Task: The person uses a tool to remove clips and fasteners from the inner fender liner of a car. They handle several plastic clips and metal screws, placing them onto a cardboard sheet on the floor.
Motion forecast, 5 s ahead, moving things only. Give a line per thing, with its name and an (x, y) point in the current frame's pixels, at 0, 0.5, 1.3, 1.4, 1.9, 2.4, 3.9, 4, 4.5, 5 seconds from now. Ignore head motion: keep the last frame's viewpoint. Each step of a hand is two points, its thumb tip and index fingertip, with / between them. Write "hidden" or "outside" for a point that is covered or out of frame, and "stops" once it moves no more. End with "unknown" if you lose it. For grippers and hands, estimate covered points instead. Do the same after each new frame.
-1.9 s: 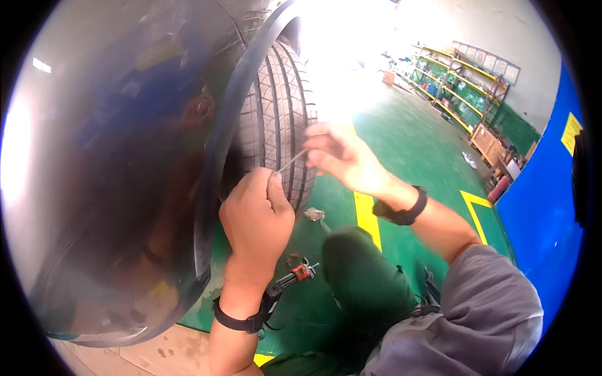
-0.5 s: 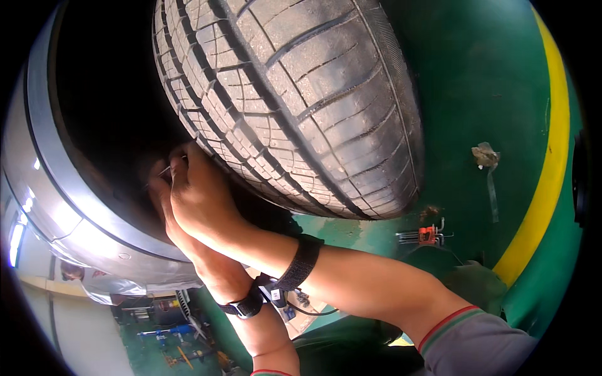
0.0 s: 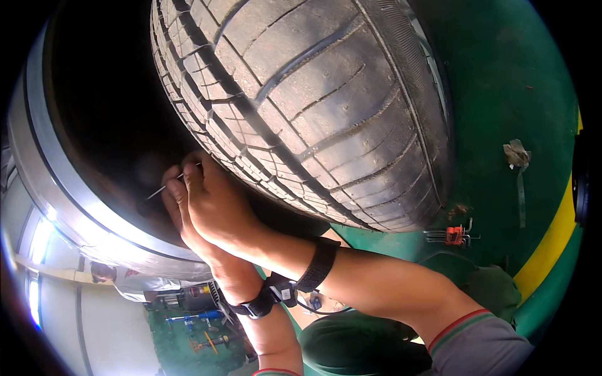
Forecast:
silver L-shaped hex key: (171, 182) (167, 185) (179, 163) (180, 162) (189, 150) (195, 165) stops
left hand: (192, 183)/(185, 166) (180, 185)/(179, 165) (178, 177)/(184, 155) (185, 173)/(190, 154) (175, 171)/(183, 147) (178, 170)/(190, 152) (169, 198)/(166, 185) (171, 196)/(168, 184) (166, 203)/(171, 193) (166, 199)/(169, 192)
right hand: (180, 176)/(180, 164) (192, 179)/(193, 164) (184, 162)/(175, 149) (182, 162)/(178, 149) (208, 130)/(185, 151) (211, 126)/(204, 157) (208, 148)/(197, 185) (210, 146)/(200, 165) (205, 153)/(200, 160) (210, 148)/(200, 164)

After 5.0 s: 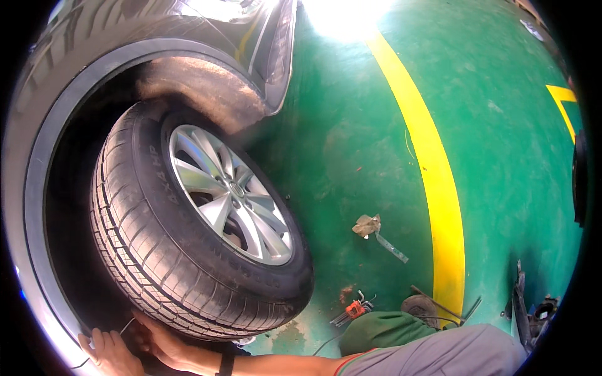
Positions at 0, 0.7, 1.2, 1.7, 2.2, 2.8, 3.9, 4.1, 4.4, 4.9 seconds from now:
right hand: (136, 311)/(132, 323) (135, 302)/(131, 320) (133, 309)/(150, 333) (141, 310)/(130, 311) (136, 308)/(133, 315) (135, 310)/(132, 319) (130, 308)/(142, 325) (132, 307)/(134, 319) (137, 305)/(135, 320) (140, 316)/(156, 342)

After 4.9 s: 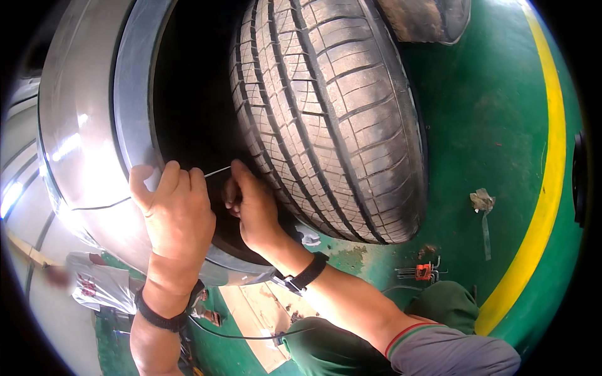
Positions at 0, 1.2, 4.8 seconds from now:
right hand: (239, 163)/(238, 200) (237, 143)/(223, 164) (228, 161)/(210, 161)

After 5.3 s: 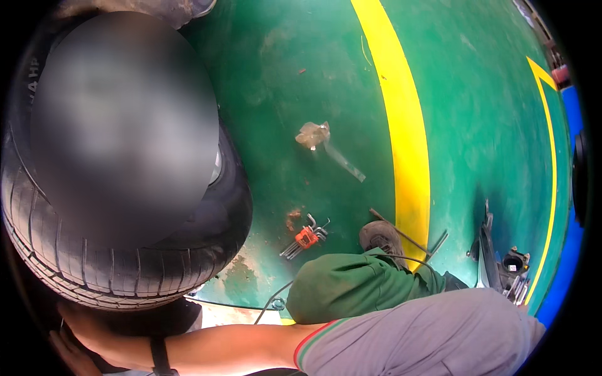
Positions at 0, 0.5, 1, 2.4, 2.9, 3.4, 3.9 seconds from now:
silver L-shaped hex key: (62, 324) (69, 317) (61, 323) (71, 317) (70, 318) (68, 322) (72, 335)
right hand: (61, 300)/(64, 302) (67, 297)/(78, 313) (62, 313)/(64, 321) (66, 296)/(63, 302) (67, 296)/(68, 313) (70, 310)/(72, 306) (73, 313)/(81, 333)

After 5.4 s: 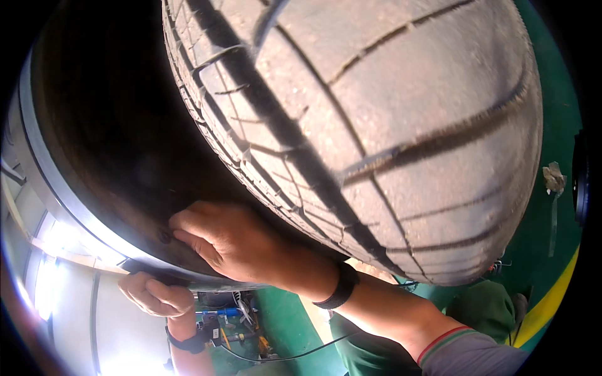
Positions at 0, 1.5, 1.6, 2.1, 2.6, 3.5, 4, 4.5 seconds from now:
left hand: (147, 281)/(153, 278) (151, 282)/(156, 278) (151, 281)/(156, 277) (156, 270)/(158, 267) (175, 275)/(171, 272) (181, 281)/(173, 278) (174, 282)/(167, 277) (170, 281)/(166, 275)
right hand: (183, 235)/(178, 224) (192, 232)/(172, 229) (193, 234)/(178, 230) (180, 220)/(194, 218) (221, 297)/(206, 270) (120, 189)/(143, 193) (178, 164)/(182, 165) (233, 235)/(241, 236)

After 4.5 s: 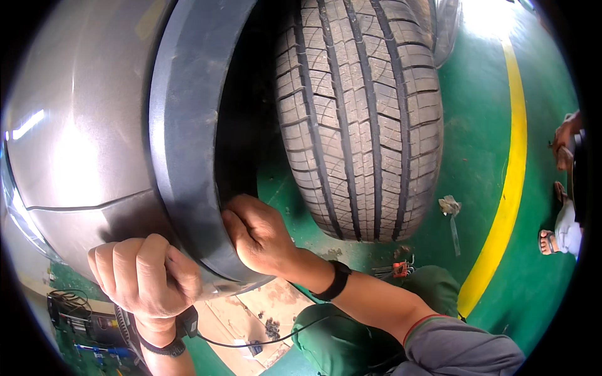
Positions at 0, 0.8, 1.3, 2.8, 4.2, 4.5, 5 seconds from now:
silver L-shaped hex key: hidden (215, 174) (199, 166) hidden hidden hidden (249, 217)
left hand: (161, 250)/(158, 239) (98, 239)/(96, 240) (103, 238)/(99, 256) (96, 229)/(91, 245) (108, 242)/(104, 256) (109, 238)/(106, 249) (121, 237)/(120, 237)
right hand: (229, 210)/(232, 215) (230, 201)/(240, 197) (209, 198)/(208, 175) (187, 185)/(198, 169) (205, 197)/(203, 183) (209, 184)/(203, 180) (218, 179)/(211, 185)

